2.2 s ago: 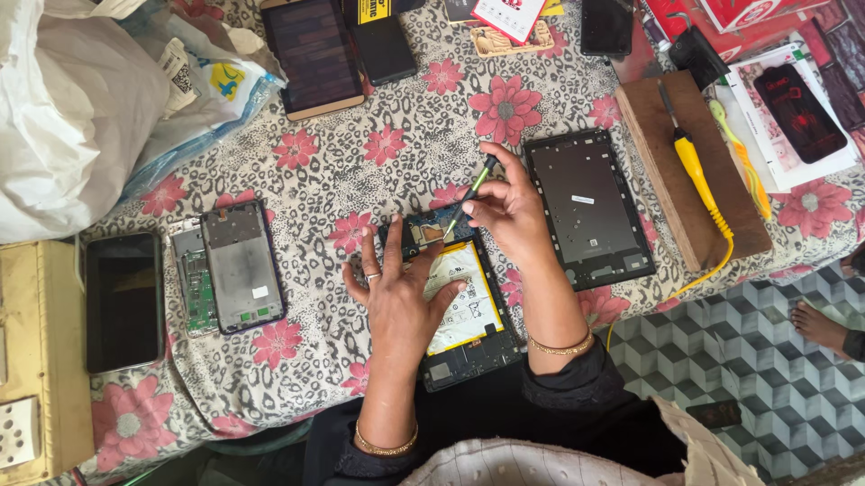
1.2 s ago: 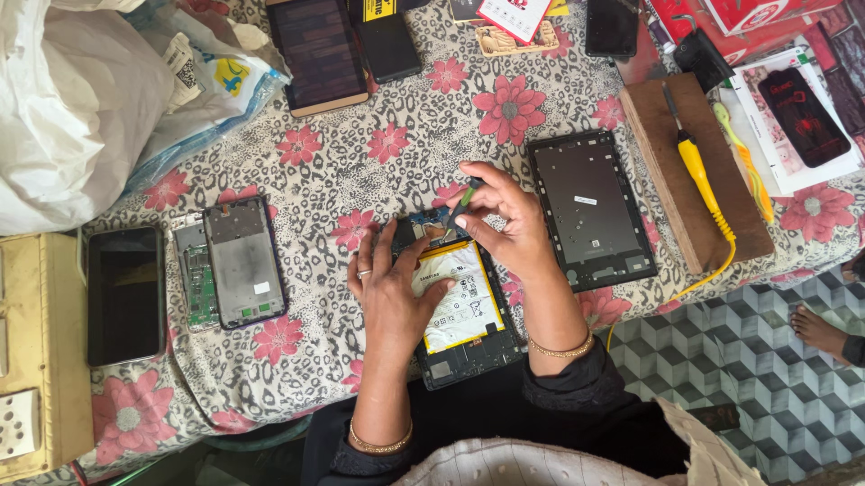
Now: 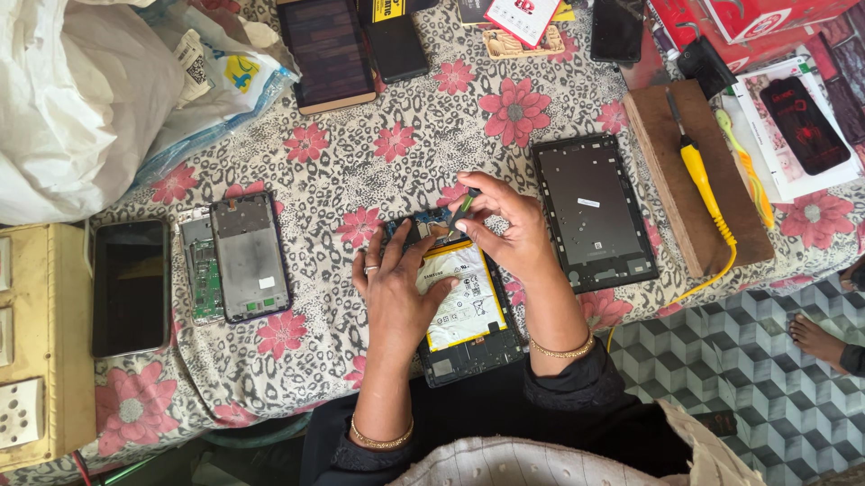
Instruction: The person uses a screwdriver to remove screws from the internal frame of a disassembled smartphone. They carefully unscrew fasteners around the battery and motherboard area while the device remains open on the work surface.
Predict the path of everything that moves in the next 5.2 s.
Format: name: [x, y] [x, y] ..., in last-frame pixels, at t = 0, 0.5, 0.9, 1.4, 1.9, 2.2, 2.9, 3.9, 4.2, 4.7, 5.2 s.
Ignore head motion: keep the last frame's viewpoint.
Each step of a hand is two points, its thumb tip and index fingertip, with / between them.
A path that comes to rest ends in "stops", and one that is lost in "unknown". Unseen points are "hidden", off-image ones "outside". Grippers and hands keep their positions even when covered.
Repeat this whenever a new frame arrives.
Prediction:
left hand: [456, 285]/[433, 238] [454, 285]/[431, 238] [455, 285]/[433, 236] [448, 290]/[428, 241] [438, 290]/[419, 242] [438, 290]/[419, 242] [438, 289]/[419, 242] [438, 274]/[410, 232] [465, 287]/[426, 221] [459, 275]/[428, 225] [442, 266]/[418, 222]
right hand: [462, 222]/[464, 175] [462, 223]/[463, 174] [458, 224]/[453, 182] [450, 230]/[443, 206] [440, 229]/[454, 181] [449, 226]/[459, 193] [448, 230]/[456, 201] [451, 225]/[467, 196] [447, 231]/[472, 201] stops

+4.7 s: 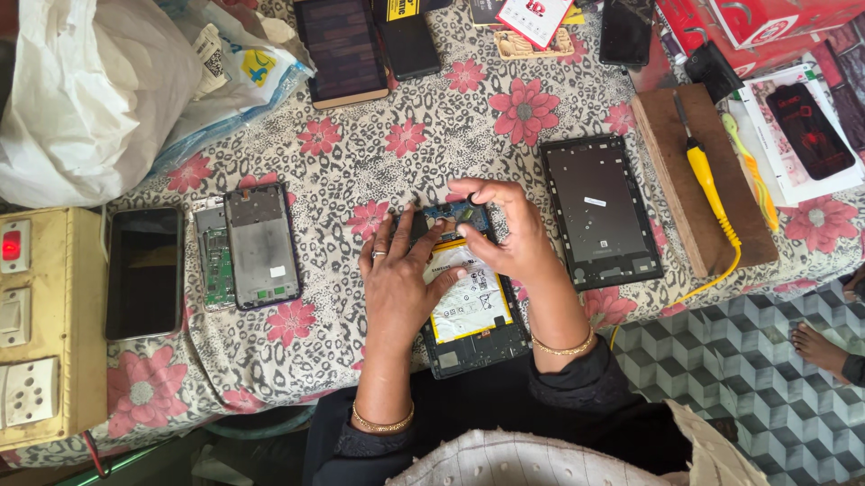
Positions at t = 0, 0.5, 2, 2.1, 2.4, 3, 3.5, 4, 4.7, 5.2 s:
green and black precision screwdriver: [464, 215] [462, 213] [465, 207] [465, 207] [463, 205] [465, 204] [464, 205] [464, 204] [667, 184] [618, 184]
left hand: [468, 273]/[438, 224] [451, 264]/[429, 220] [407, 243]/[391, 225] [406, 244]/[390, 225] [407, 244]/[392, 227] stops
right hand: [463, 231]/[482, 203] [462, 227]/[478, 202] [455, 219]/[479, 182] [452, 220]/[480, 183] [458, 214]/[472, 181] [460, 222]/[475, 180] [462, 220]/[473, 184] [466, 220]/[477, 186] [667, 187]/[714, 146] [615, 185]/[645, 145]

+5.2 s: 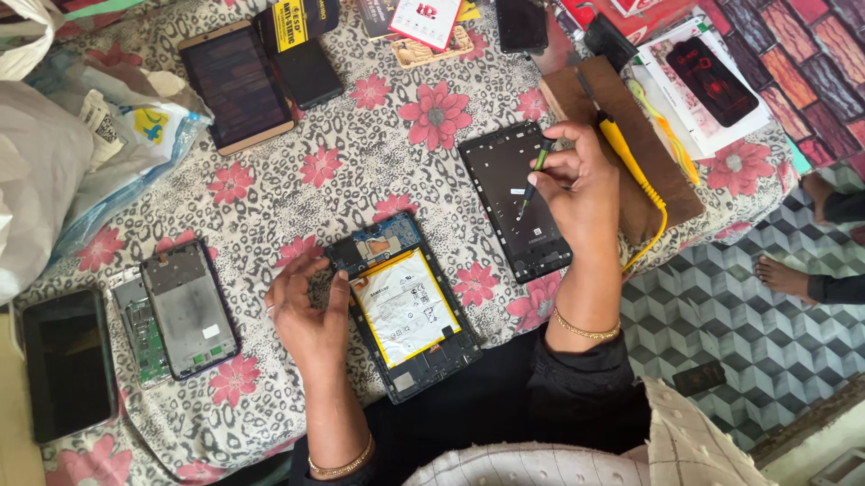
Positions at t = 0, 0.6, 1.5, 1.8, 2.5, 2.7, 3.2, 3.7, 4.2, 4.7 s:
green and black precision screwdriver: [534, 175] [529, 175] [450, 199] [390, 221] stops
left hand: [341, 277]/[324, 263] [342, 277]/[324, 262] [288, 281]/[287, 278] [324, 285]/[318, 269] [342, 287]/[340, 269] [344, 288]/[345, 270] [346, 293]/[353, 272] [343, 292]/[352, 269] [351, 291]/[359, 270] [329, 293]/[333, 271]
right hand: [532, 176]/[549, 133] [529, 175]/[540, 135] [452, 203]/[480, 165] [390, 226]/[414, 189] [384, 230]/[402, 192] stops

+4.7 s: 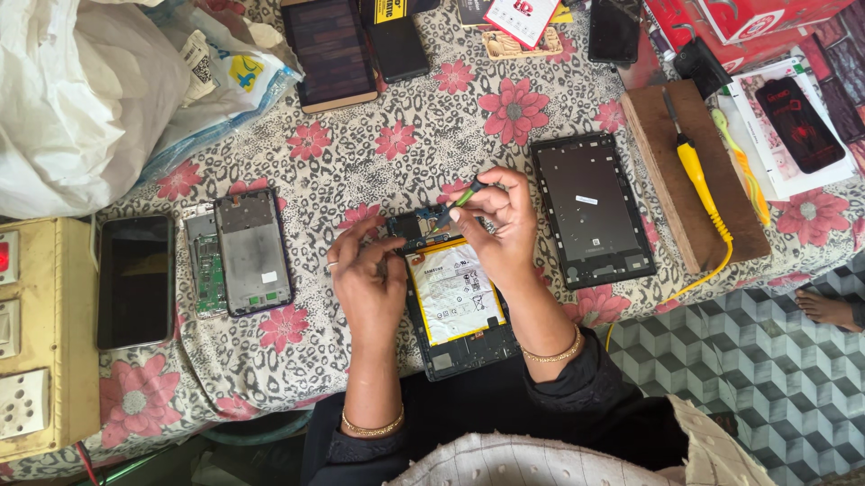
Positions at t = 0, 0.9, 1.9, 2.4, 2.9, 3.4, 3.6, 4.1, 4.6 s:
green and black precision screwdriver: [456, 205] [445, 214] [442, 217] [433, 228] stops
left hand: [389, 262]/[398, 242] [387, 260]/[393, 241] [386, 260]/[393, 241] [388, 261]/[397, 239] [391, 260]/[394, 239] [358, 254]/[353, 230] [356, 254]/[352, 235] [422, 264]/[411, 251] [404, 260]/[396, 238]
right hand: [454, 212]/[483, 179] [447, 218]/[470, 187] [441, 223]/[460, 193] [427, 238]/[443, 209] [435, 243]/[447, 225] [433, 236]/[443, 213] [428, 234]/[448, 202] [438, 250]/[446, 226] [431, 233]/[444, 206]

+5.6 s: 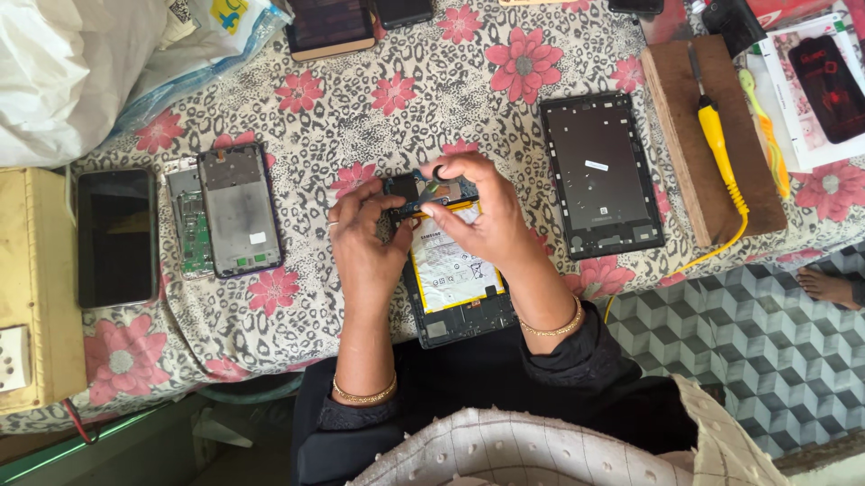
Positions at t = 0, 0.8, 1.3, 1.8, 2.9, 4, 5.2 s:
green and black precision screwdriver: [428, 190] [438, 195] [426, 193] [422, 193] [488, 166] [635, 146] [515, 156]
left hand: [407, 228]/[396, 201] [413, 230]/[408, 209] [421, 237]/[408, 213] [423, 237]/[408, 215] [427, 237]/[413, 211] [428, 233]/[416, 206] [426, 236]/[391, 181]
right hand: [431, 206]/[449, 177] [425, 200]/[450, 165] [434, 206]/[448, 177] [436, 206]/[439, 182] [486, 177]/[531, 138] [636, 144]/[681, 100] [519, 158]/[564, 110]

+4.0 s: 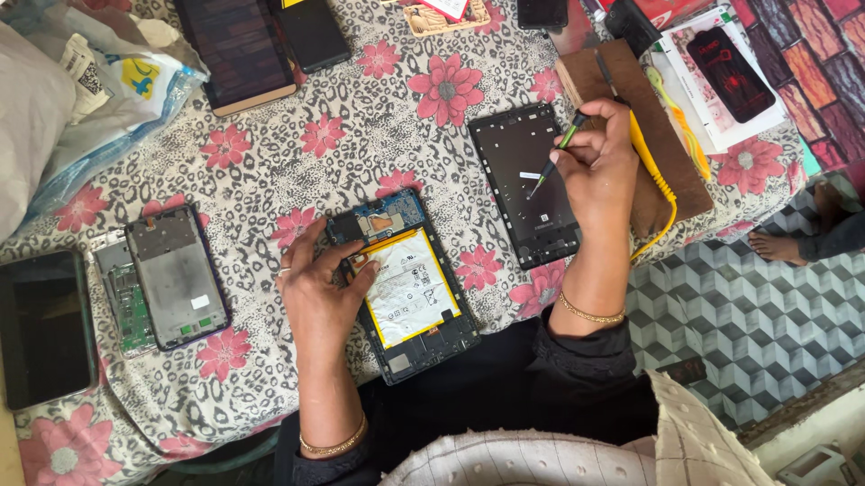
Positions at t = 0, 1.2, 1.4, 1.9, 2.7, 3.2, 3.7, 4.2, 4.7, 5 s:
green and black precision screwdriver: [556, 155] [443, 181] [397, 188] [360, 182] [367, 179] [367, 176] [373, 176] [356, 188] [352, 199] [349, 203]
left hand: [371, 266]/[355, 242] [369, 269]/[324, 222] [371, 273]/[314, 217] [363, 280]/[319, 228] [362, 279]/[331, 239] [362, 278]/[334, 237] [357, 277]/[334, 236] [358, 278]/[325, 230] [360, 279]/[330, 235] [361, 280]/[332, 236]
right hand: [556, 152]/[587, 109] [447, 182]/[480, 132] [401, 185]/[428, 134] [359, 178]/[378, 128] [364, 170]/[385, 125] [365, 168]/[386, 123] [373, 167]/[394, 120] [361, 188]/[380, 142] [355, 200]/[369, 157] [353, 207]/[362, 164]

